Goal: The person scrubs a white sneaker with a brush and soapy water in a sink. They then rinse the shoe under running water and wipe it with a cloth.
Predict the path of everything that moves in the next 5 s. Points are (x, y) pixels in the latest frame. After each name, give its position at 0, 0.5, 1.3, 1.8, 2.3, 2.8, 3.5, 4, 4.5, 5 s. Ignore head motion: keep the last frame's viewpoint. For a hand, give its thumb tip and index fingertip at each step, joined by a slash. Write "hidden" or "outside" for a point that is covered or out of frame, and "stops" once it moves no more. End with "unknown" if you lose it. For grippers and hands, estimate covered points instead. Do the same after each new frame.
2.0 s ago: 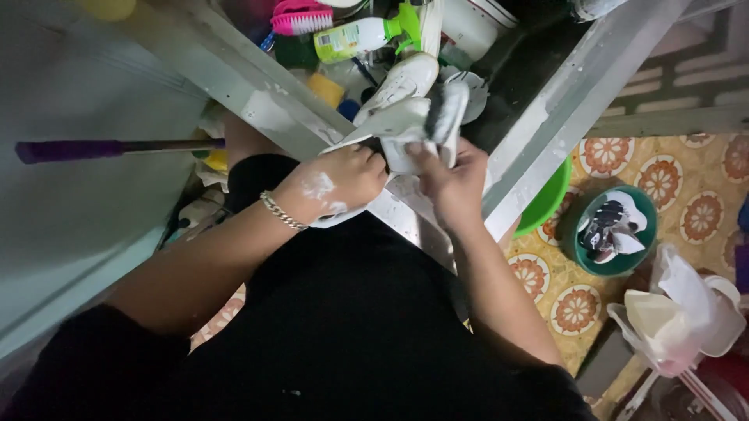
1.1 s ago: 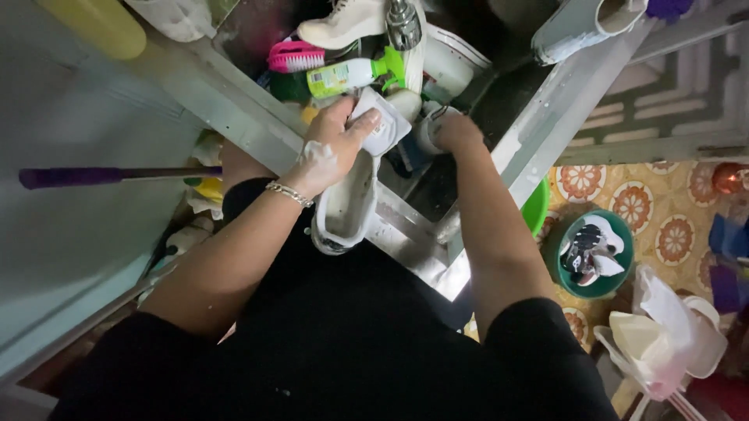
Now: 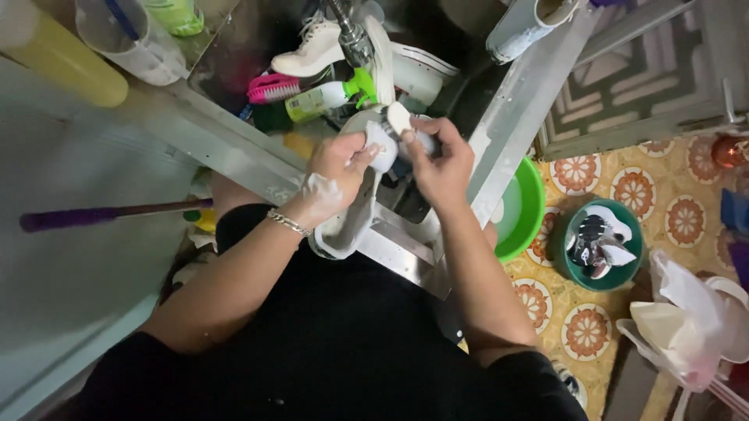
white scrub brush with dark bristles: (407, 126) (419, 129) (433, 126) (427, 126) (418, 146) (415, 149) (406, 139) (405, 135) (393, 140) (399, 138)
left hand: (381, 141)/(373, 156) (384, 155)/(386, 157) (376, 162)/(373, 166) (384, 148)/(384, 145) (383, 143)/(388, 153) (377, 157)/(381, 161) (376, 146)/(387, 151) (379, 144)/(388, 139) (369, 149)/(377, 148) (373, 150)/(382, 140)
right hand: (406, 133)/(415, 132) (417, 130)/(425, 132) (424, 127)/(431, 126) (422, 133)/(430, 136) (413, 146)/(423, 153) (410, 151)/(419, 153) (405, 153)/(416, 161) (403, 147)/(416, 157) (389, 152)/(406, 161) (396, 148)/(410, 155)

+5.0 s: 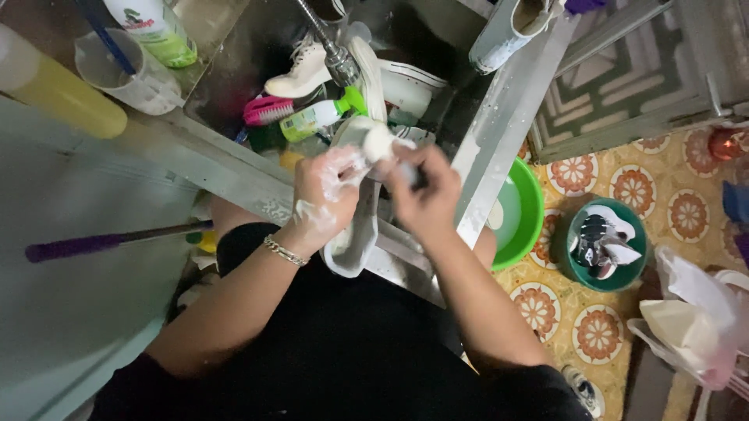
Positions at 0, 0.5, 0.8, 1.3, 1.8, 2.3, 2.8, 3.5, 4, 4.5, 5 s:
white sneaker with black heel: (359, 205) (357, 206) (359, 206) (353, 191) (339, 196) (338, 190) (306, 176) (247, 154) (255, 156) (265, 163) (267, 167)
white scrub brush with dark bristles: (386, 152) (375, 158) (392, 154) (437, 150) (378, 192) (379, 182) (379, 157) (367, 204) (376, 210) (376, 210) hidden
thin blue paintbrush: hidden hidden hidden hidden hidden hidden hidden hidden hidden (377, 182) (434, 112)
left hand: (363, 165)/(371, 155) (357, 169)/(361, 171) (362, 172)/(368, 159) (348, 151)/(347, 138) (334, 133)/(325, 124) (309, 149)/(280, 116) (272, 172)/(314, 172) (220, 140)/(268, 137) (214, 150)/(268, 149) (221, 155)/(273, 155) (230, 164)/(266, 162)
right hand: (384, 162)/(399, 168) (365, 165)/(385, 164) (389, 156)/(404, 155) (445, 154)/(438, 159) (346, 235)/(365, 200) (359, 214)/(366, 176) (362, 183)/(363, 172) (359, 182)/(366, 184) (380, 183)/(386, 191) (386, 189)/(390, 199) (409, 129)/(427, 118)

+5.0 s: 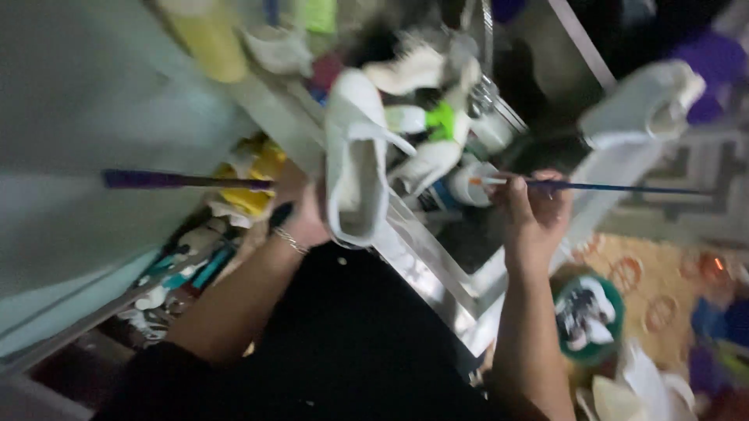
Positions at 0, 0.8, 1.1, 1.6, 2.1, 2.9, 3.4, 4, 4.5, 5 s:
white sneaker with black heel: (356, 158) (298, 191) (296, 182) (312, 152) (325, 153) (301, 153) (310, 155) (308, 149) stops
thin blue paintbrush: (573, 186) (463, 183) (432, 183) stops
wide blue paintbrush with orange bristles: (273, 9) outside outside (438, 31) (443, 59) (451, 62) outside (409, 30) (429, 61) (409, 86)
left hand: (322, 143)/(355, 152) (253, 177)/(310, 167) (254, 164)/(300, 156) (269, 148)/(312, 144) (255, 149)/(290, 147) (278, 135)/(317, 137) (268, 140)/(317, 131) (266, 134)/(312, 122) (272, 131)/(308, 128) (266, 123)/(298, 128)
right hand: (513, 176)/(534, 173) outside outside (477, 2)/(468, 32) (469, 35)/(462, 59) (480, 40)/(472, 66) outside (435, 0)/(433, 26) (451, 39)/(446, 60) (412, 63)/(415, 74)

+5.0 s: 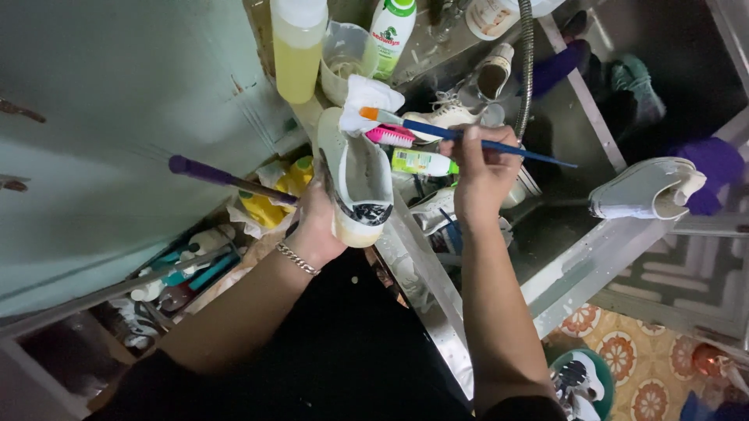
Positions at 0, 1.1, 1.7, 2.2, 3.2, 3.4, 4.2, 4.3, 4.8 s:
white sneaker with black heel: (357, 175) (357, 175) (356, 175) (355, 176) (401, 187) (419, 184) (433, 191) (432, 193) (446, 200)
white scrub brush with dark bristles: hidden hidden hidden hidden (432, 257) (419, 256) (474, 249) (461, 252) (479, 241)
wide blue paintbrush with orange bristles: (462, 138) (452, 43) (473, 115) (493, 104) hidden hidden hidden hidden hidden
left hand: (332, 147)/(353, 156) (321, 157)/(365, 156) (325, 146)/(355, 153) (324, 152)/(356, 157) (377, 177)/(406, 194) (404, 165)/(426, 172) (424, 180)/(410, 174) (427, 183)/(400, 176) (445, 190)/(431, 187)
right hand: (469, 121)/(469, 130) (442, 27)/(447, 34) (496, 101)/(494, 115) (521, 96)/(513, 110) (443, 256)/(440, 255) (431, 259)/(433, 257) (475, 262)/(482, 253) (458, 253)/(458, 239) (493, 242)/(483, 236)

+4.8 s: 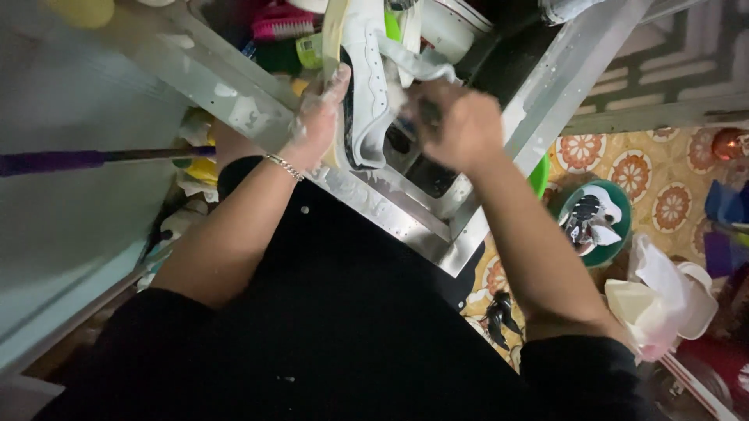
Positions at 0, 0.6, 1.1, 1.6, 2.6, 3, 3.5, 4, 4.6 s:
white sneaker with black heel: (359, 80) (366, 79) (375, 85) (381, 81) (404, 117) (411, 115) (404, 114) (400, 106) (348, 89)
white scrub brush with dark bristles: (407, 113) (404, 115) (407, 123) (403, 136) (396, 157) (391, 165) (400, 151) (398, 170) (427, 97)
left hand: (343, 66)/(342, 70) (352, 66)/(344, 69) (362, 81)/(364, 94) (373, 91)/(348, 75) (386, 148)/(389, 106) (390, 145)/(407, 110) (386, 145)/(397, 109) (376, 142)/(377, 88) (339, 118)/(330, 90)
right hand: (423, 108)/(411, 105) (423, 129)/(405, 109) (404, 124)/(422, 138) (400, 141)/(421, 137) (395, 157)/(399, 155) (378, 166)/(386, 159) (405, 142)/(410, 132) (398, 176)/(399, 173) (437, 107)/(440, 96)

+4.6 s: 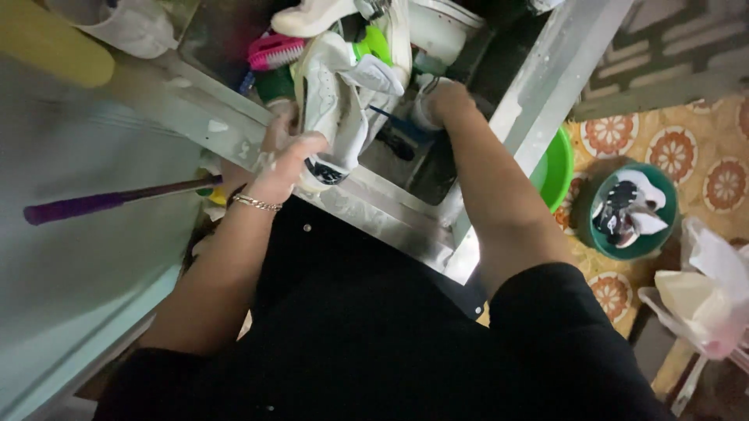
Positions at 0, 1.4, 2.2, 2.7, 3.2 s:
white sneaker with black heel: (331, 111) (385, 127) (388, 129) (391, 135) (392, 134)
white scrub brush with dark bristles: (426, 103) (415, 165) (388, 178) (391, 177) (421, 174)
left hand: (324, 141)/(316, 114) (367, 167)/(362, 106) (368, 168)/(360, 105) (362, 164)/(375, 116) (370, 174)/(366, 117)
right hand: (437, 112)/(439, 101) (412, 159)/(407, 165) (394, 179)/(387, 181) (389, 170)/(390, 180) (412, 170)/(411, 170)

